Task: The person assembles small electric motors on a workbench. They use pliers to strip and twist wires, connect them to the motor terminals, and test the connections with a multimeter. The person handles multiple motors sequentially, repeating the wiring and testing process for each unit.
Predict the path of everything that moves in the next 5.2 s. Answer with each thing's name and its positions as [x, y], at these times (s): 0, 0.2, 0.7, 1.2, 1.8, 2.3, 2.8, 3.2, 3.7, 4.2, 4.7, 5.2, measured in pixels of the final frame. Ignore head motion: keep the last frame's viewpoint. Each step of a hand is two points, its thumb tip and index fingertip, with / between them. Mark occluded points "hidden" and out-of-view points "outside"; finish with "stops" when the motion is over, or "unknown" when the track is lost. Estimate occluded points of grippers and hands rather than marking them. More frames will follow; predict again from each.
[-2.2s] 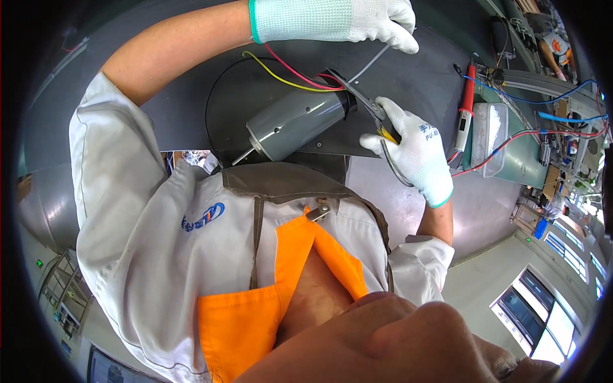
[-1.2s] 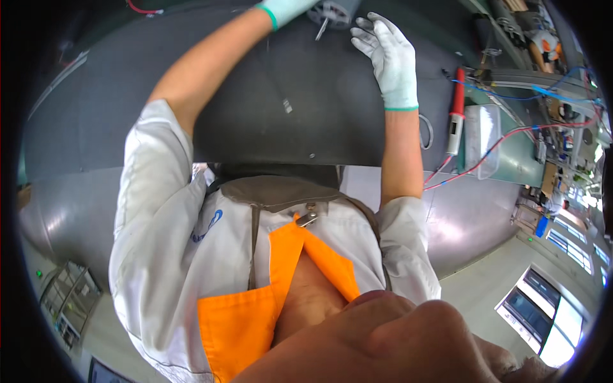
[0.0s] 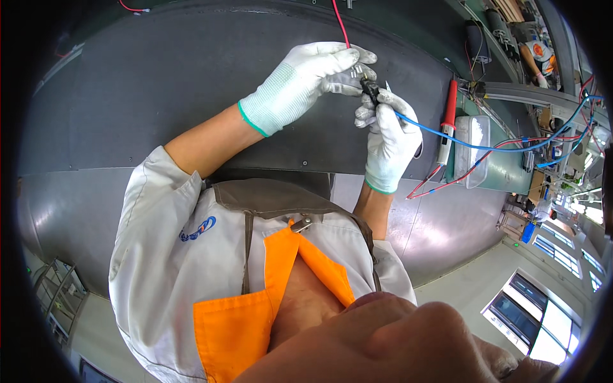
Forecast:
grey cylindrical motor with wires: [477, 41] [477, 41] [477, 41] [477, 41] [477, 41] [477, 41] [477, 41] [477, 41] [477, 41] outside [346, 1] [312, 42]
red and white test probe: [448, 122] [448, 122] [448, 122] [448, 122] [445, 110] [369, 47] [448, 116] [451, 133] stops
black test clip on blue wire: [371, 90] [367, 87] [366, 86] [366, 88] [340, 81] [334, 81] [330, 79] [379, 95] [418, 78] [441, 69] stops
left hand: [352, 49]/[370, 59] [351, 48]/[371, 57] [348, 46]/[373, 56] [350, 61]/[373, 66] [317, 51]/[344, 55] [308, 53]/[335, 56] [312, 49]/[335, 60] [235, 21]/[234, 17] outside outside [339, 7]/outside [314, 15]/outside
right hand: [378, 109]/[375, 95] [378, 102]/[374, 88] [375, 101]/[376, 86] [376, 98]/[375, 87] [439, 125]/[450, 116] [384, 64]/[384, 55] [425, 131]/[439, 113] [409, 109]/[400, 94] [450, 38]/[476, 28] [445, 30]/[467, 28] [369, 70]/[366, 25] [359, 55]/[366, 36]

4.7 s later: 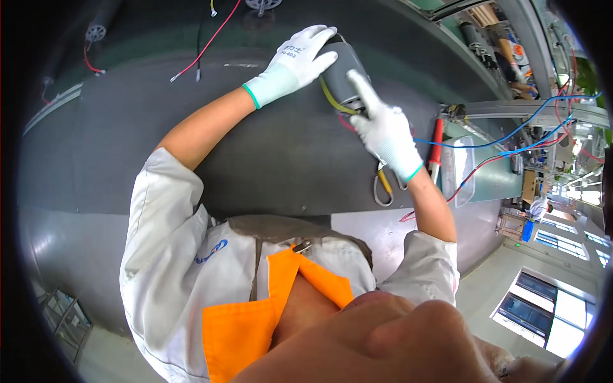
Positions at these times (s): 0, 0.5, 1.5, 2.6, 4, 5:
grey cylindrical motor with wires: [343, 75] [316, 108] [333, 106] [389, 126] [326, 149] [278, 168]
left hand: [330, 56]/[333, 31] [309, 66]/[319, 46] [308, 82]/[293, 71] [364, 113]/[349, 77] [327, 102]/[316, 103] [297, 125]/[265, 127]
right hand: [360, 116]/[355, 74] [350, 102]/[355, 83] [334, 169]/[314, 159] [314, 199]/[294, 198] [316, 151]/[312, 155] [463, 146]/[466, 144]

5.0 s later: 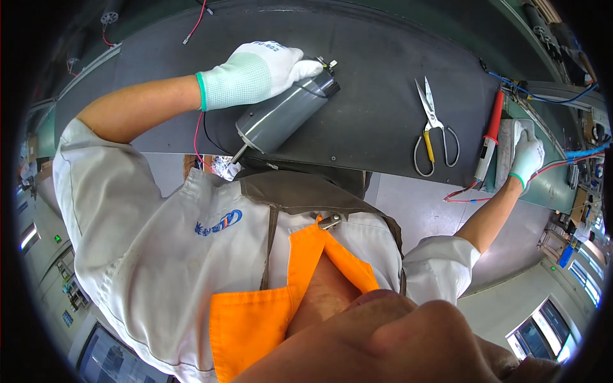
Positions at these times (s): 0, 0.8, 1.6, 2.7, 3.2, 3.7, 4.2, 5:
grey cylindrical motor with wires: [285, 111] [273, 116] [282, 119] [297, 129] stops
steel scissors with yellow grip: [433, 123] [433, 123] [433, 123] [433, 123] [433, 123] [433, 123] [433, 125] [373, 132]
translucent white zip tie: hidden [312, 102] [330, 60] [349, 87] [365, 77] [353, 103] [393, 75] [371, 78]
left hand: [317, 68]/[286, 72] [303, 62]/[263, 82] [315, 64]/[314, 65] [322, 87]/[340, 66] [324, 97]/[330, 90] [306, 104]/[319, 95] [340, 94]/[350, 77] [407, 65]/[401, 55]
right hand: [523, 131]/[526, 131] [336, 96]/[331, 81] [348, 77]/[346, 56] [365, 93]/[362, 85] [387, 68]/[382, 66] [371, 72]/[355, 75] [428, 155]/[444, 137] [357, 152]/[383, 117]

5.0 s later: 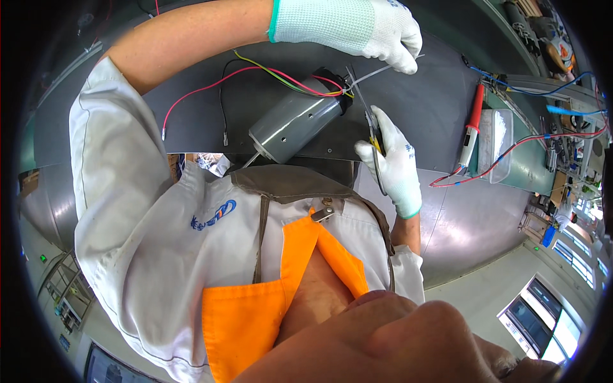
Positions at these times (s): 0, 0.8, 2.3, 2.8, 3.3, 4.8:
steel scissors with yellow grip: [372, 124] [402, 125] [424, 120] stops
red and white test probe: [473, 124] [473, 124] [473, 124] [473, 124] [473, 124] [428, 59]
black test clip on blue wire: [466, 61] [466, 61] [375, 68] [374, 80] [370, 72] [324, 52]
translucent white zip tie: [374, 74] [287, 99] hidden hidden hidden hidden
left hand: [410, 64]/[402, 54] [336, 85]/[323, 85] [341, 54]/[360, 69] [352, 33]/[366, 41] [350, 31]/[365, 40] [296, 21]/[319, 30]
right hand: [355, 145]/[376, 111] [384, 131]/[404, 113] [398, 69]/[390, 69] [381, 99]/[383, 86] [374, 90]/[377, 78] [437, 81]/[447, 69]

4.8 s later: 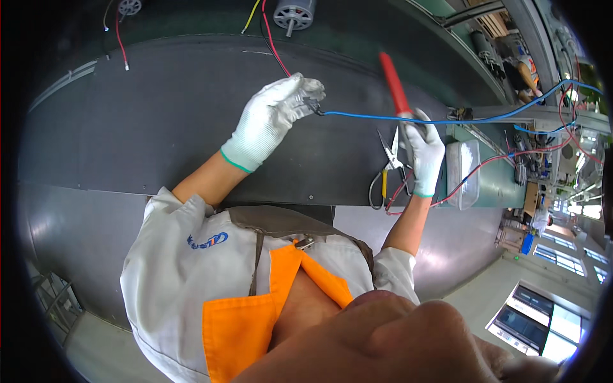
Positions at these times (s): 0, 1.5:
red and white test probe: [402, 108] [440, 159]
black test clip on blue wire: [312, 105] [383, 157]
left hand: [290, 75]/[310, 85] [193, 61]/[174, 44]
right hand: [409, 127]/[418, 113] [336, 142]/[329, 124]

